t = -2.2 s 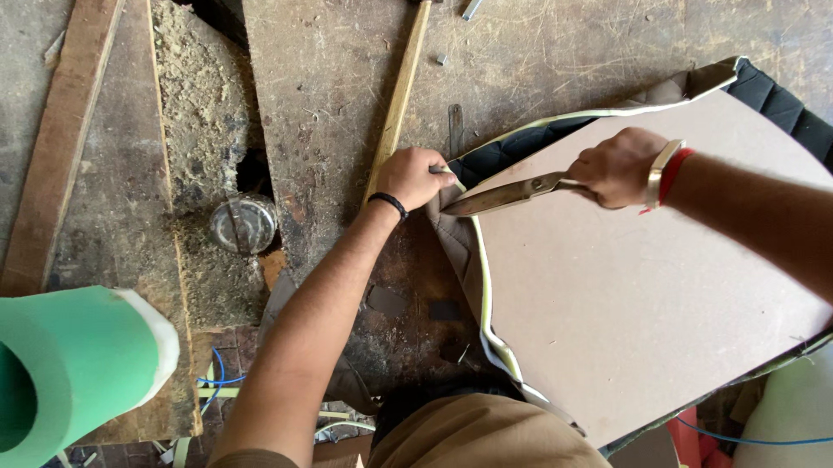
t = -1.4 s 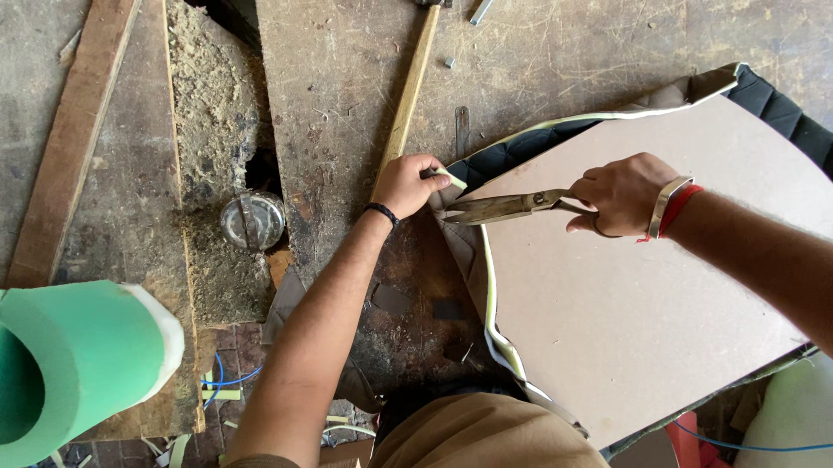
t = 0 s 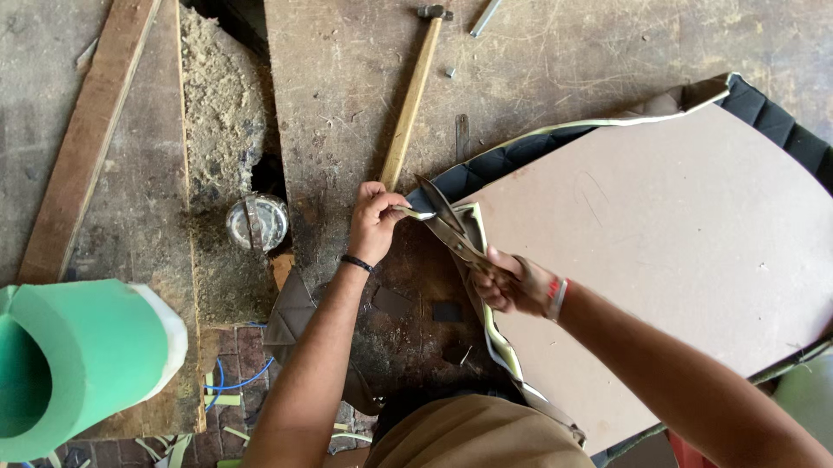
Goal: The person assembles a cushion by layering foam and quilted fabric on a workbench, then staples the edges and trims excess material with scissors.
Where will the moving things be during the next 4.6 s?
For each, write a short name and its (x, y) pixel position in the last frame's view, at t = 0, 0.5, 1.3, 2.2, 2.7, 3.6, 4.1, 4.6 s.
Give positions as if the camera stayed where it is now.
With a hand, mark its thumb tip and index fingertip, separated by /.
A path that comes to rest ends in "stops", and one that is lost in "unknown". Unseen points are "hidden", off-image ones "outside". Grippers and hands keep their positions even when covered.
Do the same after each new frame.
large metal scissors: (461, 243) (450, 226) (698, 194) (706, 180) (702, 182) (699, 186) (704, 183) (629, 204)
dark fabric offcut with foam edge: (409, 211) (417, 212) (396, 155) stops
left hand: (408, 207)/(407, 205) (402, 213)/(402, 208) (550, 190)/(559, 168) (579, 214)/(588, 200) (578, 215)/(589, 200) (575, 215)/(588, 200) (576, 217)/(588, 202) (682, 115)/(667, 85)
right hand: (492, 251)/(500, 286) (460, 260)/(485, 283) (658, 232)/(678, 255) (685, 223)/(712, 239) (688, 225)/(705, 240) (678, 224)/(696, 245) (685, 225)/(705, 243) (641, 230)/(602, 246)

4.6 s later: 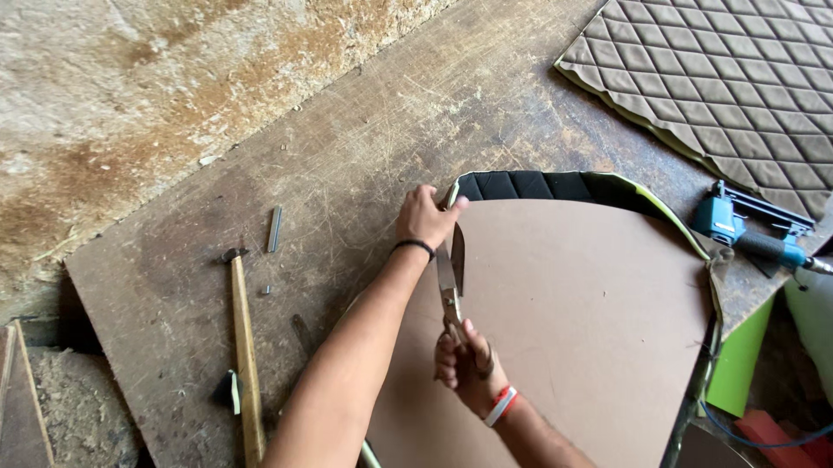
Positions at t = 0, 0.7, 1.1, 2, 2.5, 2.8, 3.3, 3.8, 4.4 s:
large metal scissors: (450, 302) (429, 246) (429, 242) (470, 273) (599, 338) (636, 357) (537, 240) (545, 247) outside
cushion board with foam and quilted cover: (547, 338) (547, 338) (547, 338) (547, 338) (547, 338) (497, 317) (427, 301) (504, 241) (532, 196)
dark fabric offcut: hidden (439, 176) (438, 178) (366, 285) outside stops
left hand: (458, 205)/(433, 193) (429, 193)/(416, 205) (426, 192)/(417, 201) (363, 285)/(358, 302) (317, 396)/(322, 386) (323, 345)/(333, 342) (195, 378)/(173, 360) outside/(339, 365) outside/(494, 354)
right hand: (471, 318)/(455, 347) (435, 256)/(419, 283) (430, 257)/(419, 283) (461, 305)/(480, 328) (586, 391)/(615, 402) (605, 389)/(633, 404) (529, 268)/(535, 272) (534, 279)/(548, 256) (512, 443)/(472, 399)

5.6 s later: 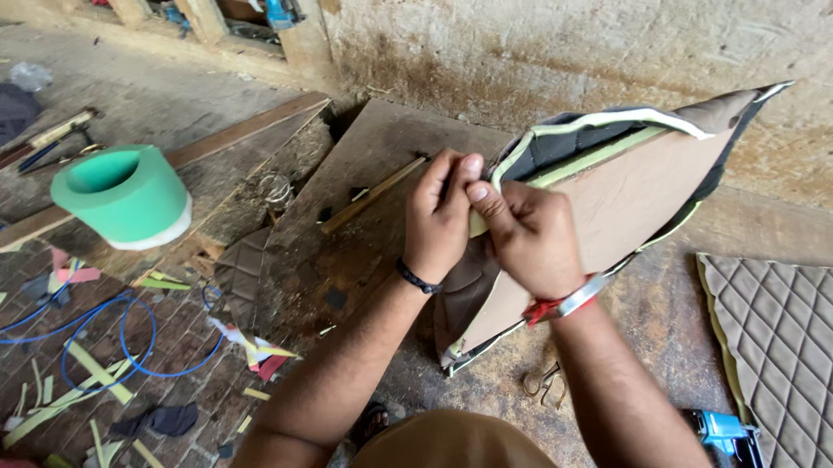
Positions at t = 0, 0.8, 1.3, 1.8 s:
cushion board with foam and quilted cover: (592, 214) (574, 202) (602, 205) (594, 206)
small pale green foam scrap: (478, 224) (482, 320) (534, 402) (534, 402)
left hand: (476, 162)/(478, 176) (408, 151)/(441, 158) (500, 247)/(506, 202) (485, 233)/(502, 193)
right hand: (483, 191)/(492, 225) (468, 306)/(457, 297) (539, 232)/(536, 174) (553, 253)/(541, 240)

